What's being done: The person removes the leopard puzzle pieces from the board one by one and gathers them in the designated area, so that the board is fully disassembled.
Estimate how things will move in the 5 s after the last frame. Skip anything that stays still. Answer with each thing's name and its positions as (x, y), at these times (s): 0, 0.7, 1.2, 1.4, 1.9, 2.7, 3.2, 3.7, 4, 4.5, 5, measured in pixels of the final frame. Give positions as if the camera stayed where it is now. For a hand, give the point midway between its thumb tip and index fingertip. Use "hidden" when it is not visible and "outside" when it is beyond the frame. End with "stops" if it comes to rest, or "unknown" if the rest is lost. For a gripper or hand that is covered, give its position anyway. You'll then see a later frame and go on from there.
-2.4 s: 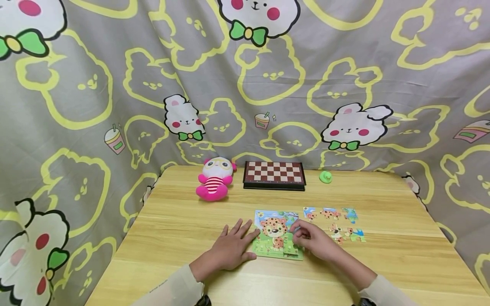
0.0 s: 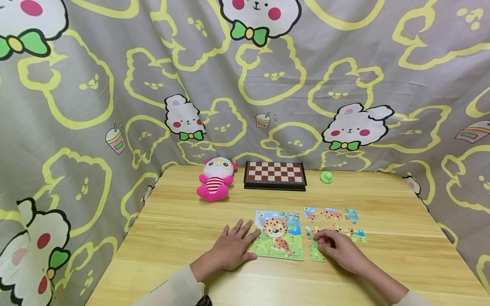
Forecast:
leopard body puzzle piece: (279, 248) (279, 248) (279, 248) (279, 248) (279, 248) (279, 248) (279, 248) (278, 246) (278, 244) (281, 242) (292, 243)
right hand: (317, 245) (307, 240) (294, 238) (288, 238) (279, 242) (276, 246) (276, 247) (275, 243) (276, 241) (279, 238) (292, 239)

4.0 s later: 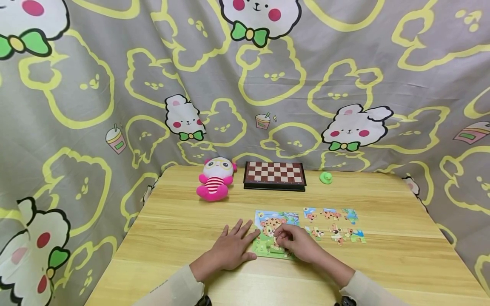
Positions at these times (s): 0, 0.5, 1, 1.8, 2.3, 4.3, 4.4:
leopard body puzzle piece: (277, 244) (280, 242) (291, 243) (324, 250) (338, 253) (343, 256) (343, 256)
right hand: (275, 241) (279, 238) (291, 239) (322, 247) (336, 251) stops

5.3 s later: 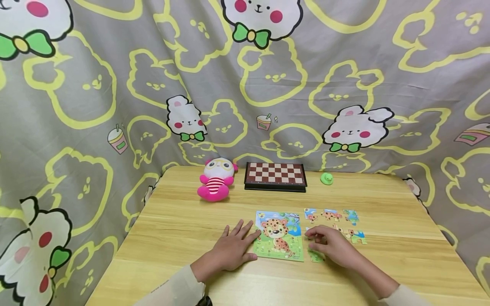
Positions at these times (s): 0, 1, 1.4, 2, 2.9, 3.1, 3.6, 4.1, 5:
green puzzle piece with leopard tail: (296, 251) (296, 251) (295, 248) (293, 247) (297, 246) (303, 246) (323, 249) (342, 252) (369, 259)
right hand: (307, 242) (288, 246) (288, 246) (287, 248) (293, 243) (298, 243) (319, 245) (339, 247) (365, 253)

